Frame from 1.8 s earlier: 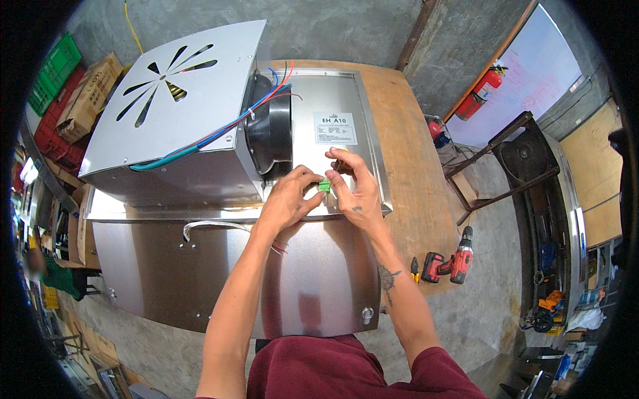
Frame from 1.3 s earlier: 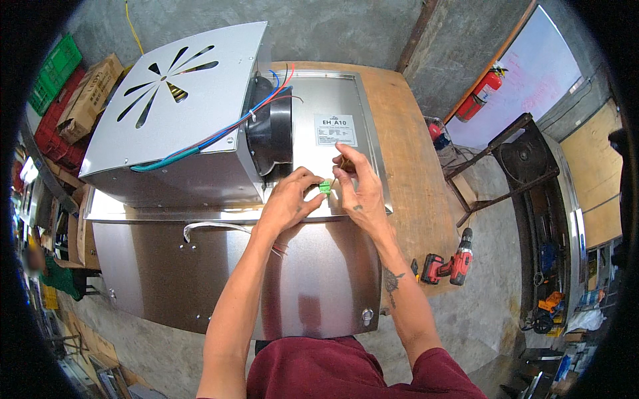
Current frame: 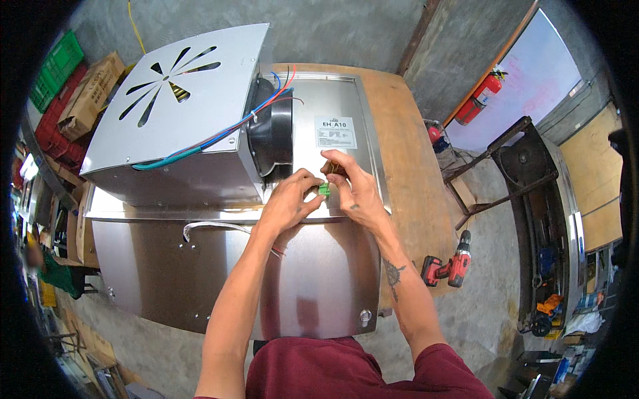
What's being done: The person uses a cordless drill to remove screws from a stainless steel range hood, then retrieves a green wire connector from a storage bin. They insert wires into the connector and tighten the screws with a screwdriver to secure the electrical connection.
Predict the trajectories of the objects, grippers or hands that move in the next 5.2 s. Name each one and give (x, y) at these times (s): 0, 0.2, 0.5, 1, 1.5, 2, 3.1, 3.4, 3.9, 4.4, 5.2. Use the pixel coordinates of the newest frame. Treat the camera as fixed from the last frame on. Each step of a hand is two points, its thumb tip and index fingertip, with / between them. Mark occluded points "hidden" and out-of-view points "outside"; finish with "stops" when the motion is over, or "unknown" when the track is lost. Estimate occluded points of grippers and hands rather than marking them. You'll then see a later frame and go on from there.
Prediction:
right hand: (332, 178)/(326, 153) (333, 178)/(321, 156) (330, 173)/(321, 155) (334, 169)/(334, 151) (330, 172)/(330, 152) (332, 175)/(337, 152) (330, 178)/(335, 151) (333, 176)/(338, 150) (331, 178)/(335, 149) (329, 176)/(332, 150) (332, 175)/(338, 145)

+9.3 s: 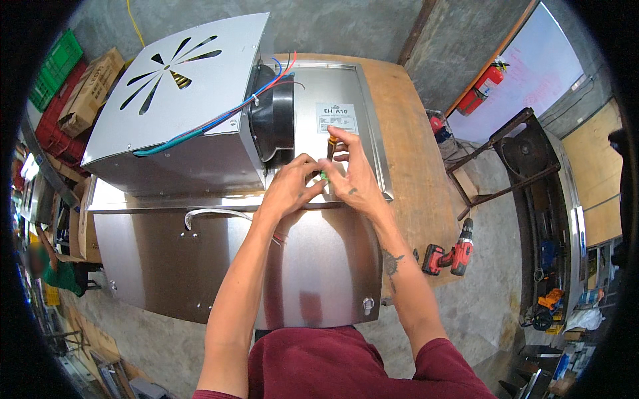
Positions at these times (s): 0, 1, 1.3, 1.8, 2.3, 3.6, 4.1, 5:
right hand: (329, 157)/(332, 130) (335, 160)/(338, 128) (332, 161)/(335, 130) (324, 163)/(319, 137) (329, 161)/(336, 132) (331, 153)/(331, 133) (327, 158)/(327, 137) (328, 158)/(333, 143)

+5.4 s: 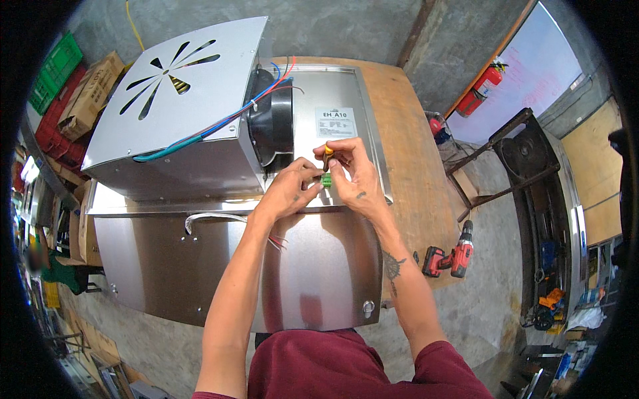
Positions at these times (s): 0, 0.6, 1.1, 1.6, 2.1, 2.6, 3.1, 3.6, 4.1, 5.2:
small yellow-handled screwdriver: (327, 158) (332, 156) (370, 142) (338, 173) (335, 175) (335, 176) (336, 171) (370, 147) (362, 154) (344, 155)
left hand: (320, 189)/(321, 174) (321, 190)/(321, 174) (322, 188)/(322, 174) (320, 181)/(321, 173) (324, 188)/(318, 174) (315, 177)/(315, 167) (321, 186)/(317, 176) stops
right hand: (324, 162)/(330, 147) (331, 160)/(334, 142) (355, 156)/(361, 128) (332, 183)/(332, 162) (332, 184)/(330, 164) (330, 185)/(332, 164) (338, 179)/(337, 164) (368, 159)/(374, 131) (357, 163)/(368, 138) (335, 162)/(346, 138)

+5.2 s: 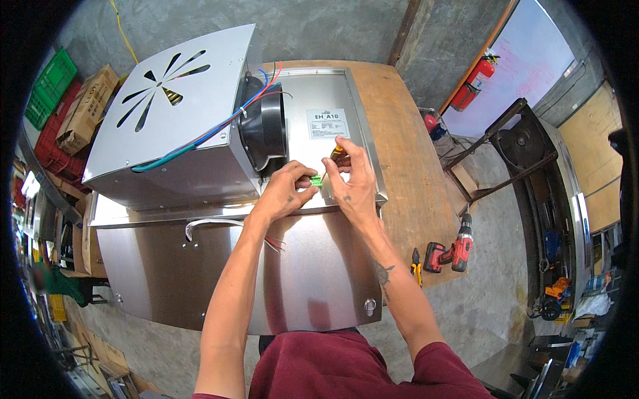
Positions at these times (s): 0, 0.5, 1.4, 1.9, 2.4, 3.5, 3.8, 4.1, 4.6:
right hand: (328, 163)/(337, 138) (319, 166)/(324, 141) (324, 162)/(321, 139) stops

